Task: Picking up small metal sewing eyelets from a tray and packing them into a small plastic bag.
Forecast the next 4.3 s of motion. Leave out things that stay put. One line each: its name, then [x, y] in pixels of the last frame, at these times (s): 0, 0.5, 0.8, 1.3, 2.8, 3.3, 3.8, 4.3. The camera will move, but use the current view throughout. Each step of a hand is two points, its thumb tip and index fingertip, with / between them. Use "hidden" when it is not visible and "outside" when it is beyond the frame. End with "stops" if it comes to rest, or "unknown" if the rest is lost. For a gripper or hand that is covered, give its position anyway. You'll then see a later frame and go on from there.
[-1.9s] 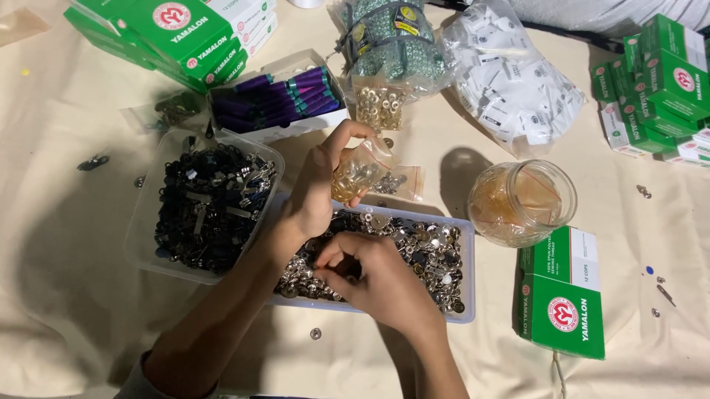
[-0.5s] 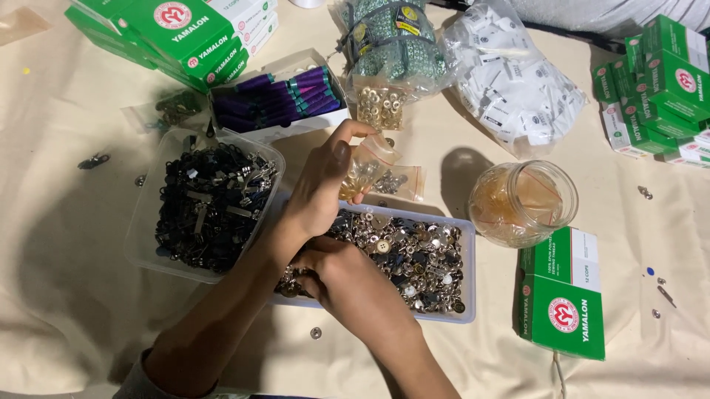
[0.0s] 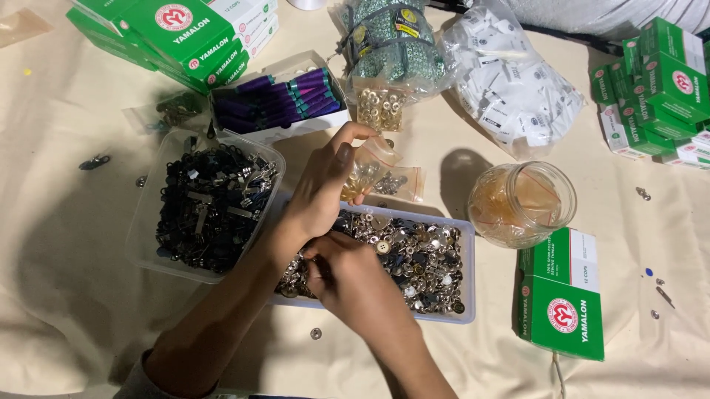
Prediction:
small clear plastic bag of eyelets: [364, 170] [398, 210] [395, 212] [362, 153] [358, 154] [362, 155] [370, 169] [371, 169]
left hand: [344, 147]/[377, 142] [407, 225]/[421, 199] [407, 235]/[420, 207] [346, 133]/[373, 134] [371, 147]/[377, 137] [384, 166]/[379, 143] [399, 188]/[384, 162] [396, 183]/[391, 168]
right hand: [317, 268]/[308, 260] [444, 228]/[447, 217] [433, 231]/[442, 217] [367, 250]/[370, 231] [326, 264]/[338, 241] [398, 258]/[392, 246] [381, 269]/[384, 242] [405, 269]/[410, 244]

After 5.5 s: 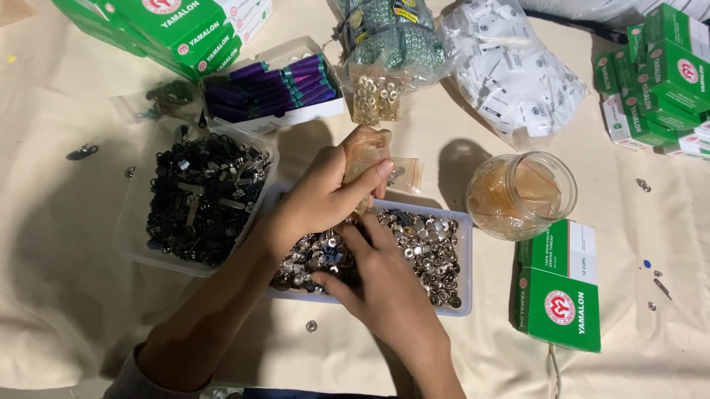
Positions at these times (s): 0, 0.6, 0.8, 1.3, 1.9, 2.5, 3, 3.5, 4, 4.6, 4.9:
small clear plastic bag of eyelets: [366, 161] [368, 161] [368, 162] [369, 163] [368, 166] [372, 171] [370, 171] [376, 178] [373, 179] [376, 185] [375, 187]
left hand: [390, 166]/[390, 158] [390, 167]/[390, 158] [390, 168]/[389, 159] [391, 169]/[389, 161] [392, 172]/[391, 158] [396, 181]/[381, 188] [390, 169]/[381, 199] [401, 202]/[395, 179] [400, 202]/[396, 181] [402, 203]/[392, 198] [402, 207]/[396, 194]
right hand: [312, 276]/[329, 227] [382, 262]/[377, 243] [396, 255]/[387, 236] [415, 261]/[392, 229] [402, 249]/[393, 237] [344, 277]/[349, 261] [401, 266]/[385, 241] [403, 264]/[390, 245] [357, 290]/[386, 250] [378, 252]/[374, 234] [382, 263]/[380, 234]

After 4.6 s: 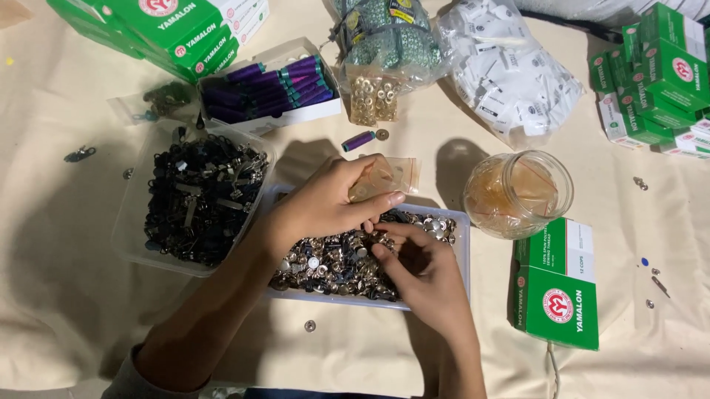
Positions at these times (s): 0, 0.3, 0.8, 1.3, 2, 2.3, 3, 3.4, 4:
small clear plastic bag of eyelets: [373, 182] [373, 184] [376, 194] [373, 185] [358, 171] [370, 183] [352, 245] [347, 248] [388, 236]
small metal eyelet: hidden hidden hidden hidden hidden hidden hidden [383, 248] [420, 242]
left hand: [399, 200]/[389, 195] [399, 203]/[393, 192] [401, 225]/[393, 204] [402, 207]/[393, 192] [390, 171]/[368, 193] [391, 184]/[391, 198] [378, 265]/[347, 252] [362, 256]/[368, 243] [410, 258]/[401, 233]
right hand: [376, 249]/[372, 231] [380, 261]/[378, 232] [387, 247]/[384, 241] [355, 265]/[359, 236] [380, 242]/[374, 219] [427, 239]/[421, 230] [407, 264]/[403, 245] [383, 255]/[375, 242] [430, 249]/[429, 243]

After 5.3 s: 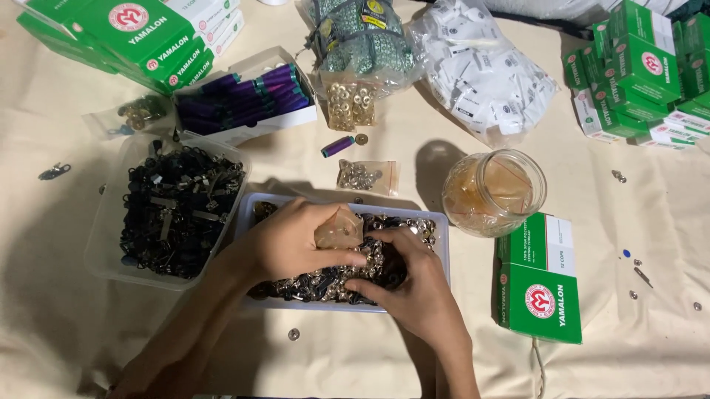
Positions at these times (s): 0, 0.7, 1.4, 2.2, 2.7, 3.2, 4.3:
small clear plastic bag of eyelets: [338, 231] [337, 240] [336, 248] [337, 237] [341, 247] [327, 214] [305, 182]
small metal eyelet: hidden [364, 257] [368, 254] [375, 246] [378, 255] hidden hidden
left hand: [362, 262]/[344, 241] [357, 262]/[358, 249] [359, 258]/[365, 254] [361, 253]/[372, 244] [365, 275]/[365, 254] [349, 214]/[355, 222] [321, 185]/[331, 174]
right hand: [350, 283]/[368, 236] [368, 263]/[367, 260] [368, 261]/[373, 254] [379, 254]/[384, 249] [385, 257]/[388, 254] [368, 277]/[369, 260] [340, 257]/[334, 243]

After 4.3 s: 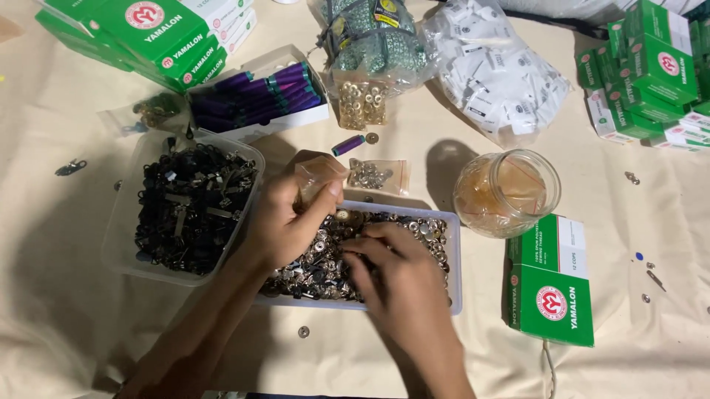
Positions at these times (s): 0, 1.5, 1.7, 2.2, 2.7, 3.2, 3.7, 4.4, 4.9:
small clear plastic bag of eyelets: [318, 181] [339, 198] [342, 198] [366, 224] [359, 239] [336, 198] [328, 195] [336, 193] [349, 225]
left hand: [334, 184]/[344, 173] [358, 207]/[362, 191] [361, 212]/[362, 194] [366, 230]/[385, 219] [377, 260]/[384, 237] [348, 196]/[362, 187] [349, 194]/[358, 201] [350, 199]/[343, 190] [374, 253]/[358, 196]
right hand: [352, 256]/[346, 242] [335, 263]/[333, 259] [340, 259]/[345, 266] [405, 242]/[405, 235] [392, 249]/[402, 229] [358, 261]/[353, 249] [358, 262]/[346, 249] [371, 275]/[375, 247] [356, 273]/[379, 224]

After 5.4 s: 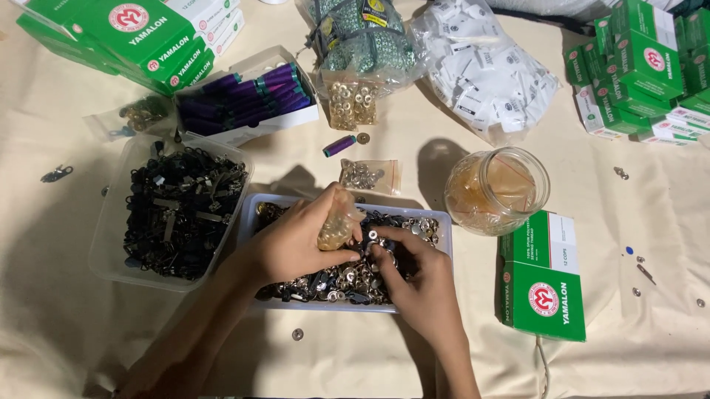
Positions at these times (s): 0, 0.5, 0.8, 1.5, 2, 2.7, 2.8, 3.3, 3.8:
small clear plastic bag of eyelets: [337, 223] [341, 223] [341, 222] [334, 208] [342, 231] [333, 213] [332, 208] [336, 218] [337, 218]
left hand: [360, 256]/[355, 218] [362, 261]/[358, 218] [357, 249]/[354, 214] [357, 227]/[351, 203] [357, 257]/[348, 222] [337, 226]/[335, 194] [336, 220]/[329, 194] [353, 234]/[359, 226] [357, 235]/[352, 224]
right hand: [378, 249]/[372, 232] [371, 259]/[370, 234] [380, 254]/[377, 231] [380, 261]/[372, 246] [376, 253]/[372, 242] [390, 246]/[389, 214] [381, 248]/[382, 212] [360, 266]/[365, 238] [388, 252]/[382, 226]

